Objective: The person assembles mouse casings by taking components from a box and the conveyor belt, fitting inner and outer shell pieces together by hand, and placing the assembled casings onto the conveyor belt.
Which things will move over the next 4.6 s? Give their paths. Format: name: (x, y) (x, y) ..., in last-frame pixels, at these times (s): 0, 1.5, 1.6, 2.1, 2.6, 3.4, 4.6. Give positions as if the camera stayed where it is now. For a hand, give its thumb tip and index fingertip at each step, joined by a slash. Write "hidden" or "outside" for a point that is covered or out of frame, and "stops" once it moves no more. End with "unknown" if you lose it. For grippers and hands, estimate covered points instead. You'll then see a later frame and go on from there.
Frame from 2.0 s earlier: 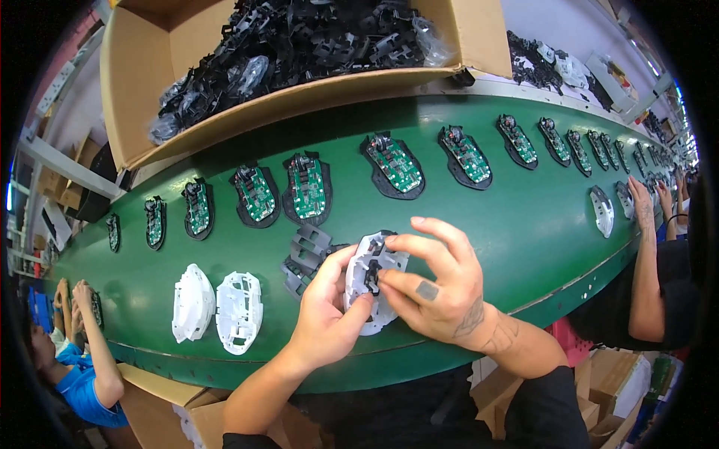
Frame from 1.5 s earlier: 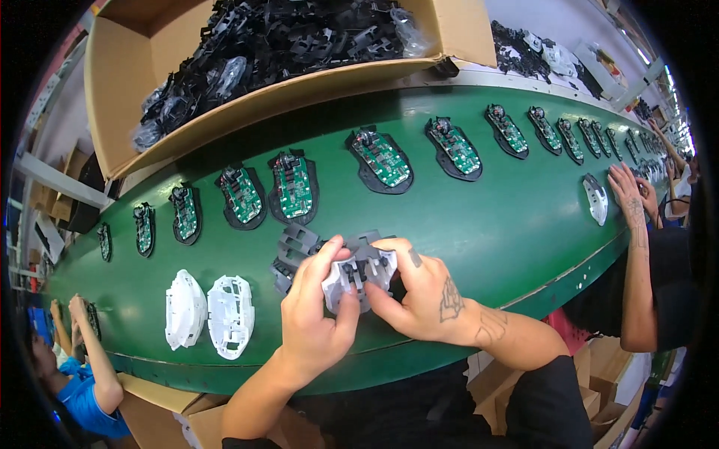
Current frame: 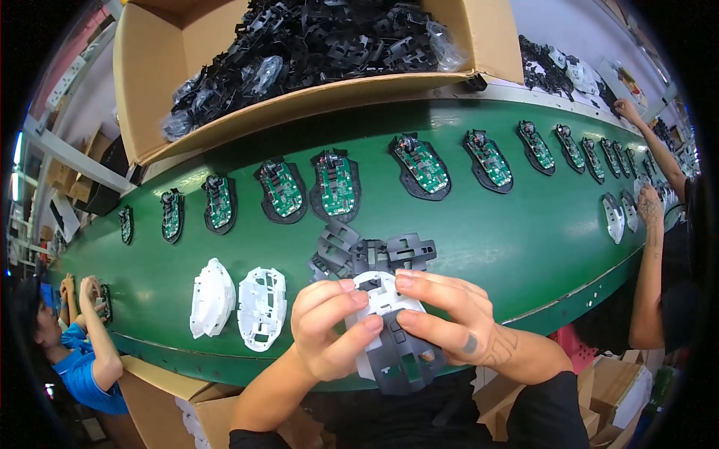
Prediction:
white mouse shell: (388, 326) (481, 251) (480, 250) (489, 240) stops
white mouse shell: (262, 308) (262, 308) (262, 308) (262, 308) (250, 284) (382, 273) (362, 267)
black mouse button cover: (410, 251) (410, 251) (410, 251) (400, 260) (388, 285) (401, 250) (365, 259)
left hand: (377, 322)/(376, 316) (359, 294)/(354, 275) (357, 297)/(355, 278) (287, 313)/(248, 258) (263, 304)/(230, 267) (380, 296)/(382, 280) (358, 277)/(351, 239)
right hand: (404, 321)/(399, 311) (463, 244)/(487, 214) (464, 248)/(488, 218) (408, 273)/(401, 234) (391, 299)/(372, 264) (383, 280)/(404, 226) (359, 306)/(377, 210)

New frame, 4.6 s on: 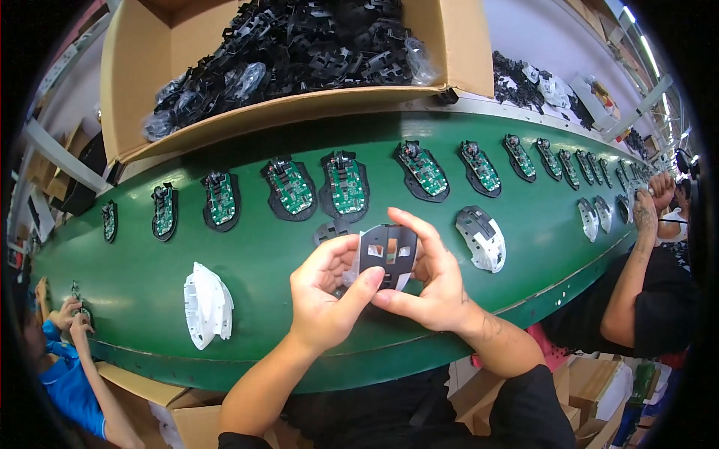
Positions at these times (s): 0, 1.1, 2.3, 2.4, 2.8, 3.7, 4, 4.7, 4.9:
white mouse shell: (382, 260) (373, 278) (248, 225) (244, 225) (269, 239) (269, 225) (267, 204) (284, 234) (297, 247)
black mouse button cover: (389, 251) (384, 273) (228, 219) (226, 220) (265, 237) (258, 212) (255, 204) (270, 223) (288, 227)
small black plastic insert: hidden hidden hidden hidden hidden hidden (335, 148) (372, 258) (365, 266)
left hand: (375, 272)/(365, 236) (381, 293)/(371, 267) (215, 230)/(224, 213) (218, 228)/(227, 215) (262, 244)/(257, 244) (285, 239)/(271, 225) (267, 224)/(264, 211) (274, 260)/(284, 230) (296, 271)/(300, 234)
right hand: (376, 300)/(391, 208) (372, 300)/(381, 253) (333, 313)/(311, 266) (327, 322)/(300, 281) (299, 77)/(289, 70) (296, 53)/(298, 47) (346, 130)/(336, 131) (374, 269)/(368, 248) (374, 265)/(365, 243)

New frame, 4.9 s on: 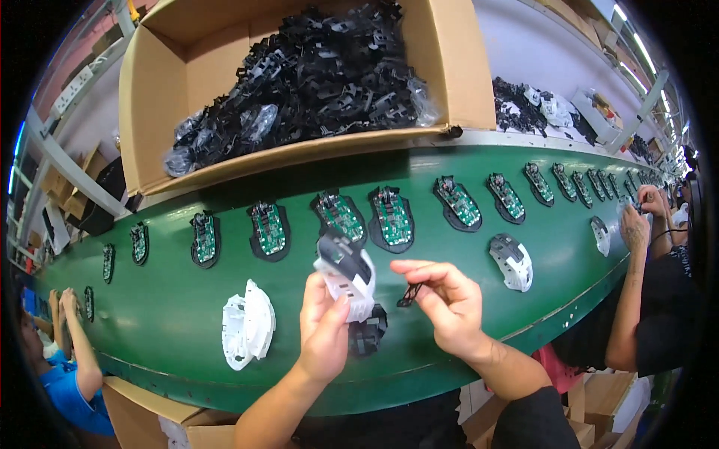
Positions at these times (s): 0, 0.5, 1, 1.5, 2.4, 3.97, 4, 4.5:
white mouse shell: (346, 277) (368, 283) (366, 283) (372, 302) (375, 292) (345, 294) (346, 293) (354, 303)
black mouse button cover: (343, 258) hidden hidden hidden hidden hidden hidden (360, 296)
small black plastic insert: (410, 294) (401, 289) (387, 286) (375, 285) (368, 289) (344, 290) (345, 289) hidden
left hand: (347, 300)/(347, 265) (381, 306)/(353, 257) (384, 308)/(348, 257) (359, 294)/(350, 275) (377, 315)/(360, 275) (343, 305)/(330, 274) (343, 306)/(330, 275) (338, 314)/(332, 286)
right hand: (418, 292)/(410, 272) (407, 294)/(418, 264) (396, 287)/(391, 275) (393, 293)/(391, 286) (383, 292)/(377, 282) (363, 300)/(385, 243) (361, 303)/(379, 243) (355, 310)/(356, 281)

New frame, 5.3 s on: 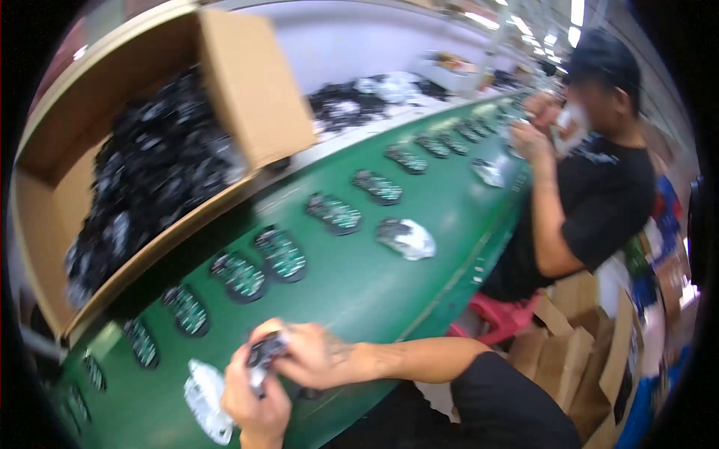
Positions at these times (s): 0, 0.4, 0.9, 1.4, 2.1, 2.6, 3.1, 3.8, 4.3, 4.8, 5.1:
white mouse shell: (264, 359) (257, 362) (253, 362) (251, 369) (248, 373) (390, 289) (290, 411) (337, 313) (351, 294) stops
white mouse shell: (210, 393) (210, 393) (210, 393) (210, 393) (210, 393) (210, 393) (210, 393) (210, 393) (186, 391) (129, 413) (116, 395)
black mouse button cover: hidden hidden hidden hidden (248, 370) (265, 390) (285, 411) (325, 312) (336, 287) stops
black mouse button cover: hidden hidden hidden hidden hidden (319, 340) (319, 340) (319, 340) (257, 371) (203, 393) (224, 376)
left hand: (262, 369)/(246, 344) (250, 369)/(231, 346) (250, 367)/(232, 346) (245, 373)/(231, 357) (238, 376)/(219, 346) (300, 385)/(283, 357) (285, 404)/(267, 393) (253, 397)/(223, 368) (194, 414)/(164, 375) (145, 424)/(111, 409) (122, 398)/(92, 391)
right hand: (274, 357)/(257, 330) (273, 360)/(259, 339) (270, 360)/(258, 340) (267, 370)/(250, 342) (257, 377)/(239, 348) (379, 290)/(380, 266) (298, 417)/(268, 390) (346, 330)/(354, 299) (301, 389)/(267, 348) (214, 405)/(186, 380) (231, 427)/(222, 417)

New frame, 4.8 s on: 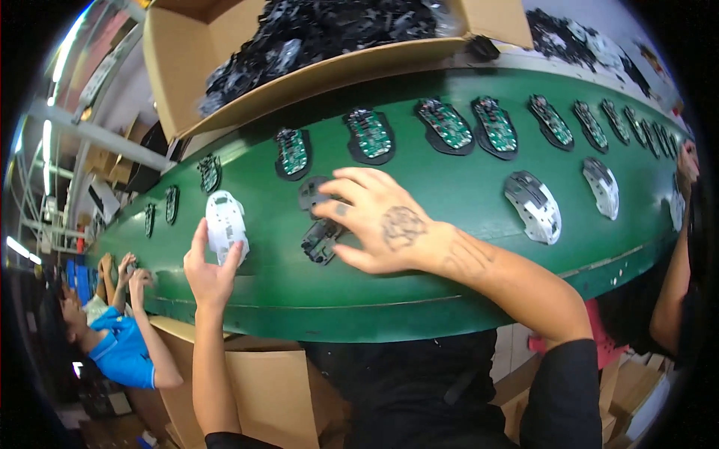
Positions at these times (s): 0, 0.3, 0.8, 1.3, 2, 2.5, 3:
white mouse shell: (227, 227) (225, 205) (338, 168) (390, 217) (363, 219) (364, 232) (371, 225)
black mouse button cover: (327, 232) (360, 225) (414, 212) (431, 174) (407, 233) (392, 244) (390, 231)
left hand: (238, 243)/(208, 219) (229, 210)/(196, 197) (356, 196)/(322, 142) (392, 274)/(377, 170) (352, 233)/(391, 189) (347, 229)/(390, 218) (382, 253)/(387, 230)
right hand: (334, 248)/(320, 211) (337, 277)/(335, 263) (412, 231)/(416, 212) (418, 197)/(433, 158) (385, 263)/(401, 199) (376, 272)/(379, 196) (378, 267)/(385, 203)

